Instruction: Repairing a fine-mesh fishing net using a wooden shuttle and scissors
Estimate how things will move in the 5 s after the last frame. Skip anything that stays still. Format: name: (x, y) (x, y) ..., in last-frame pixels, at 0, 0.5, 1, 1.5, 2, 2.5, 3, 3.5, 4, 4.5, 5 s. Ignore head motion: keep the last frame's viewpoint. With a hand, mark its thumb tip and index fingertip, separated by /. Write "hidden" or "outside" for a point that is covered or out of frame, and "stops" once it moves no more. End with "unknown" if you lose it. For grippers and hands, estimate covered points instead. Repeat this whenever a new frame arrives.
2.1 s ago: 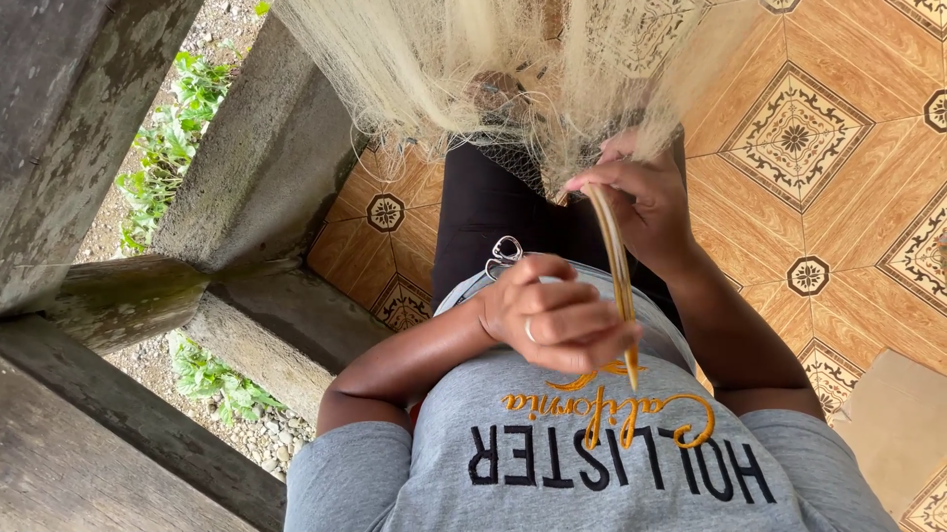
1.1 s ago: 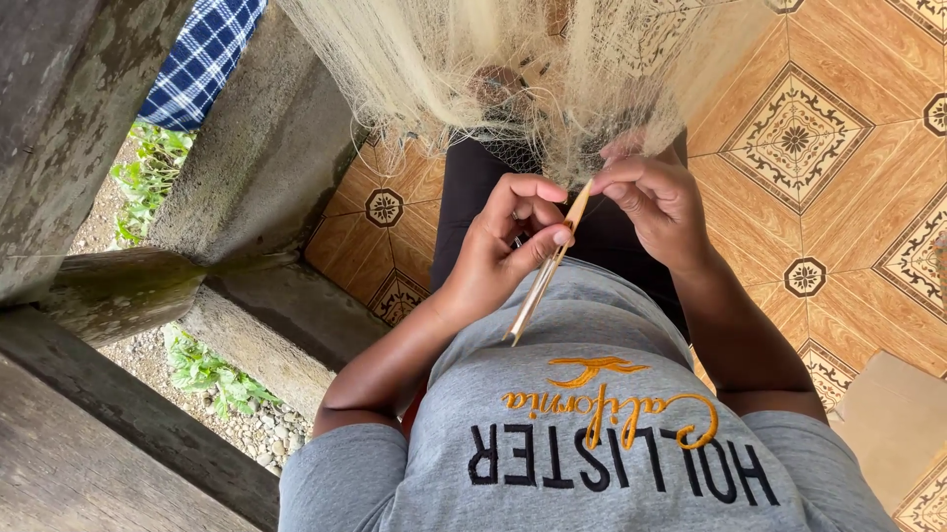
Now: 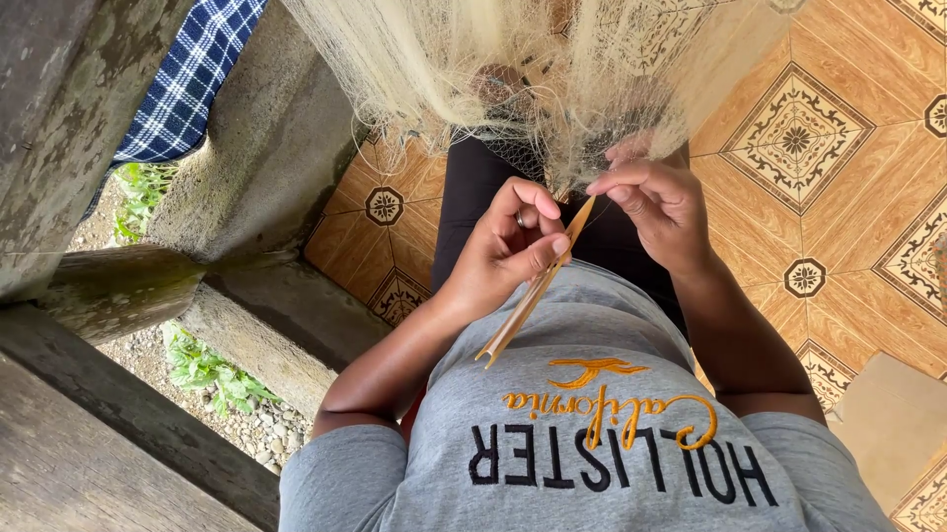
wooden netting shuttle: (539, 284) (543, 278) (551, 263) (567, 227) (560, 259) (555, 264) (580, 218) (586, 241) (564, 249) (568, 296) (519, 226)
left hand: (562, 239)/(554, 212) (565, 235)/(553, 211) (576, 229)/(560, 212) (570, 230)/(554, 233) (575, 239)/(556, 224) (574, 237)/(556, 224) (576, 226)/(562, 224) (580, 249)/(580, 250) (564, 253)/(574, 231) (556, 333)/(560, 358) (522, 236)/(528, 228)

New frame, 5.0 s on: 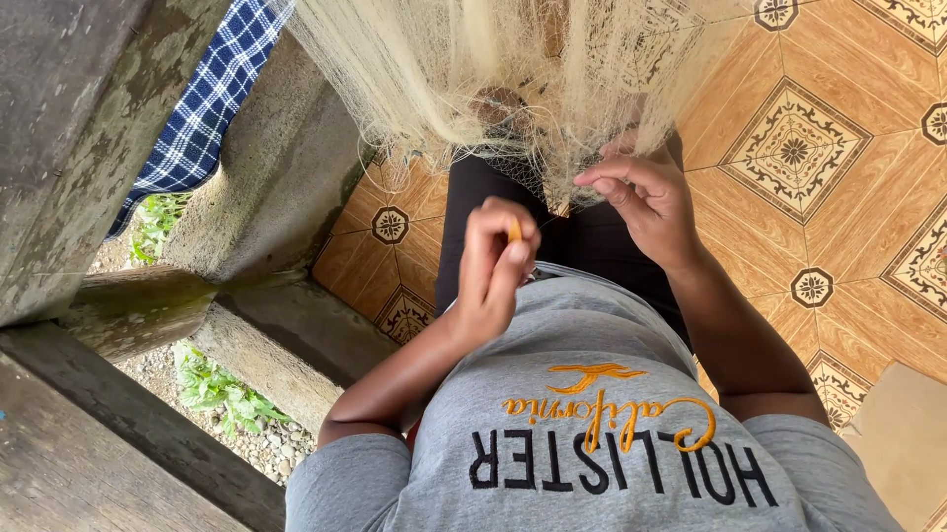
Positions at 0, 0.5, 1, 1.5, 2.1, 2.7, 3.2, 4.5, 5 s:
wooden netting shuttle: (513, 232) (537, 228) (530, 244) (524, 251) (522, 252) (529, 244) (530, 240) (531, 243) (503, 245)
left hand: (516, 241)/(523, 234) (560, 232)/(563, 238) (550, 244)/(540, 268) (542, 250)/(530, 275) (537, 254)/(525, 275) (542, 247)/(527, 268) (543, 245)/(527, 266) (512, 252)/(522, 237) (497, 272)/(518, 254)
right hand: (599, 184)/(583, 184) (599, 190)/(583, 188) (600, 191)/(583, 188) (602, 188)/(583, 184) (602, 186)/(585, 186) (610, 191)/(590, 195) (605, 198)/(600, 192) (593, 168)/(576, 168) (618, 167)/(601, 161)

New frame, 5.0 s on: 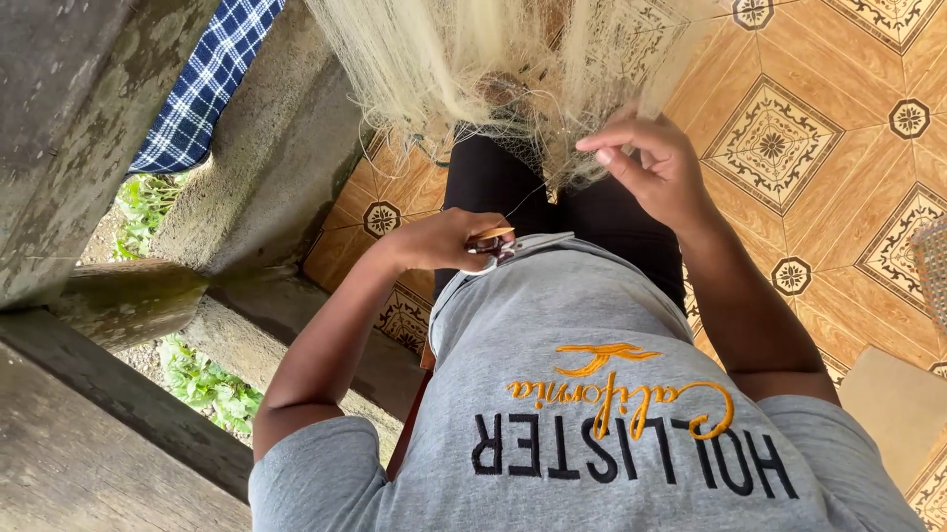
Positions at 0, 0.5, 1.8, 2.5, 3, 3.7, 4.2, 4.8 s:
wooden netting shuttle: (488, 235) (473, 230) (446, 215) (428, 205) (462, 242) (519, 278) (518, 277) (518, 237)
white-handled scissors: (497, 247) (489, 233) (458, 211) (439, 204) (481, 244) (539, 279) (538, 278) (531, 240)
cream fine-mesh fishing net: (506, 71) (496, 76) (496, 25) (495, 31) (495, 38) (494, 43) (493, 47) (499, 57)
left hand: (483, 263)/(504, 244) (498, 264)/(501, 240) (481, 241)/(478, 221) (466, 230)/(463, 210) (503, 273)/(497, 251) (542, 303)/(544, 275) (529, 299)/(544, 273) (540, 262)/(529, 227)
right hand: (603, 155)/(586, 149) (613, 156)/(591, 150) (629, 138)/(621, 141) (617, 128)/(597, 133) (593, 136)/(580, 113) (636, 116)/(591, 133) (595, 141)/(588, 143) (603, 182)/(603, 186)

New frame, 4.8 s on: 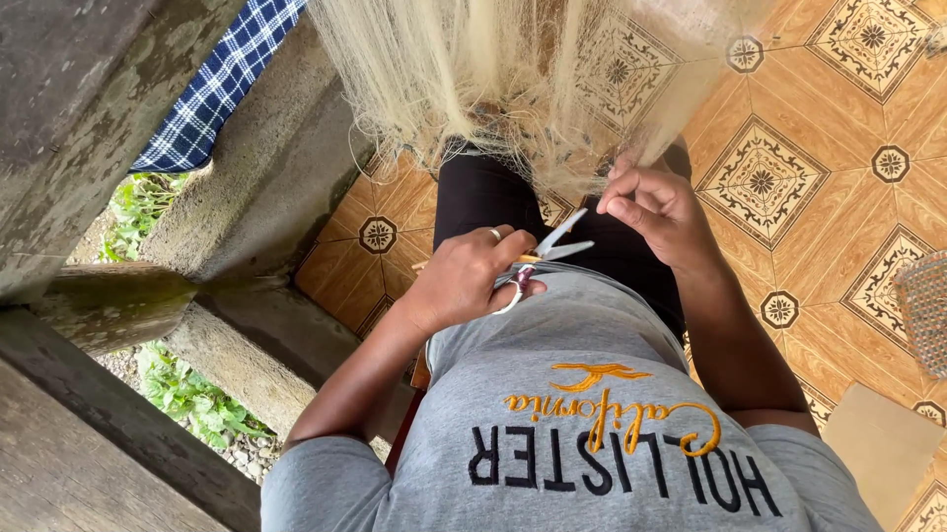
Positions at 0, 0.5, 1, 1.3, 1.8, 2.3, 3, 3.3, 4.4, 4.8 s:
wooden netting shuttle: (521, 259) (496, 257) (500, 258) (499, 259) (497, 259) (497, 259) (442, 253) (492, 268) (513, 236) (467, 205)
white-handled scissors: (533, 262) (547, 262) (558, 257) (559, 256) (558, 255) (558, 253) (471, 281) (476, 279) (538, 252) (555, 225)
cream fine-mesh fishing net: (511, 86) (510, 91) (512, 95) (510, 98) (508, 100) (509, 100) (500, 105) (496, 114) stops
left hand: (541, 284)/(531, 249) (522, 277)/(533, 247) (543, 274)/(546, 255) (547, 271)/(546, 258) (542, 272)/(542, 261) (533, 273)/(536, 259) (481, 286)/(483, 270) (490, 297)/(477, 288) (525, 270)/(537, 230) (495, 213)/(498, 211)
right hand: (605, 209)/(605, 213) (615, 221)/(611, 224) (611, 232)/(607, 225) (618, 232)/(617, 224) (610, 238)/(615, 234) (612, 235)/(613, 231) (601, 207)/(594, 198) (590, 201)/(587, 195) (594, 229)/(574, 226) (589, 234)/(603, 227)

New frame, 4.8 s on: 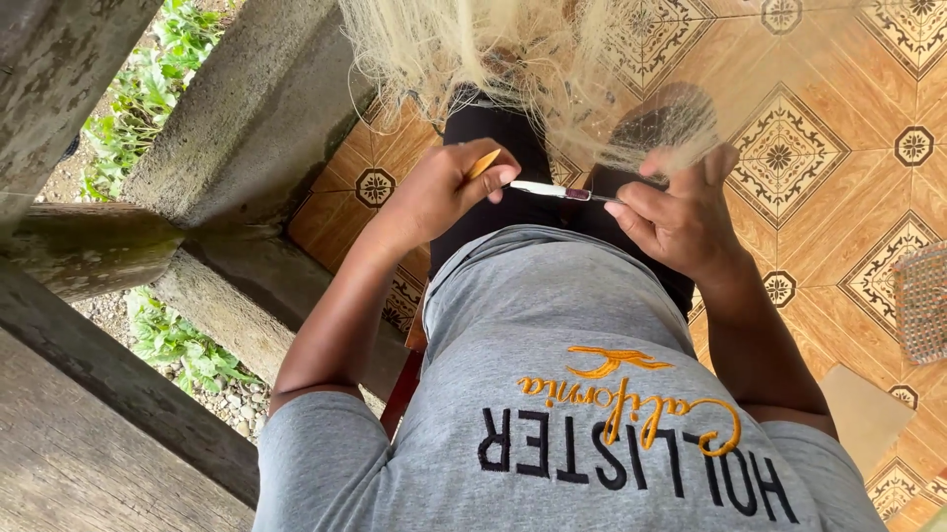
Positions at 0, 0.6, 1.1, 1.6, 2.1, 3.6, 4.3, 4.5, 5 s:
wooden netting shuttle: (481, 166) (473, 190) (477, 161) (520, 216) (514, 217) (467, 216) (472, 195) (476, 210) (500, 245)
white-handled scissors: (571, 194) (581, 183) (569, 204) (546, 220) (524, 194) (594, 163) (515, 223) (514, 240) hidden
cream fine-mesh fishing net: (525, 62) (522, 62) (518, 61) (518, 63) (524, 59) (483, 59) stops
left hand: (512, 176)/(514, 174) (500, 194)/(504, 206) (508, 166)/(512, 199) (544, 250)/(531, 254) (544, 234)/(538, 235) (509, 230)/(506, 214) (508, 192)/(495, 185) (518, 209)/(503, 200) (549, 253)/(534, 245)
right hand: (608, 206)/(623, 200) (621, 206)/(641, 212) (608, 217)/(621, 214) (608, 185)/(611, 153) (661, 112)/(663, 110) (590, 190)/(576, 175) (538, 226)/(529, 216) (541, 246)/(530, 221) (583, 139)/(575, 108)

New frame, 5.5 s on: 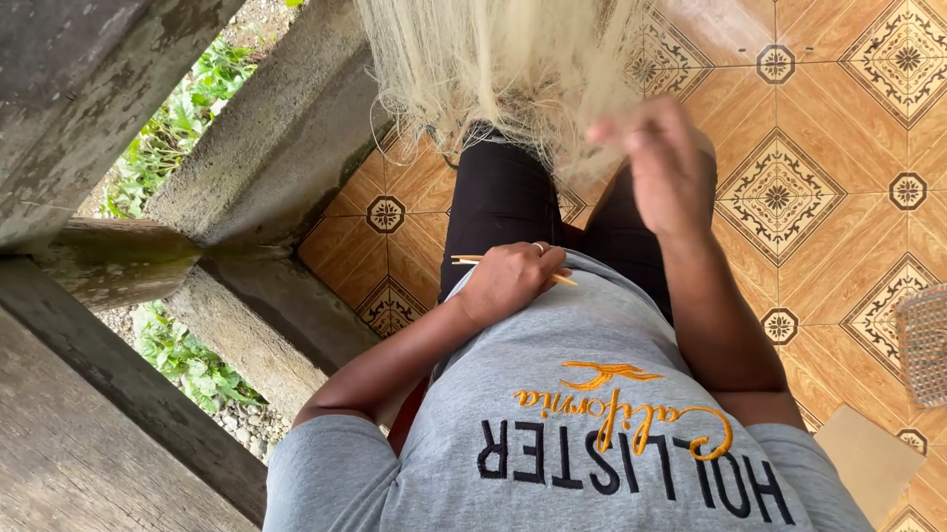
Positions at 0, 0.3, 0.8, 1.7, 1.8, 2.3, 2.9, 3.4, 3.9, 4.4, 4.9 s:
wooden netting shuttle: (513, 269) (508, 257) (525, 188) (486, 165) (476, 165) (456, 144) (493, 111) (483, 134) (484, 126) (494, 103) (494, 103)
cream fine-mesh fishing net: (511, 77) (532, 83) (536, 74) (548, 68) (542, 70) (520, 84) (531, 70) (533, 54) (539, 36) (538, 42) (535, 50)
left hand: (564, 270)/(547, 269) (558, 256)/(539, 255) (560, 173)/(568, 148) (501, 135)/(500, 144) (486, 131)/(488, 141) (477, 132)/(483, 144) (514, 101)/(518, 115) (509, 123)/(507, 134) (510, 116)/(510, 127) (516, 95)/(517, 112) (517, 93)/(518, 112)
right hand: (633, 133)/(627, 135) (705, 153)/(683, 124) (705, 168)/(688, 159) (721, 155)/(715, 155) (716, 149)/(707, 149) (649, 166)/(679, 128) (645, 187)/(703, 153) (664, 146)/(656, 126) (713, 128)/(697, 104) (678, 146)/(714, 138) (666, 121)/(640, 154)

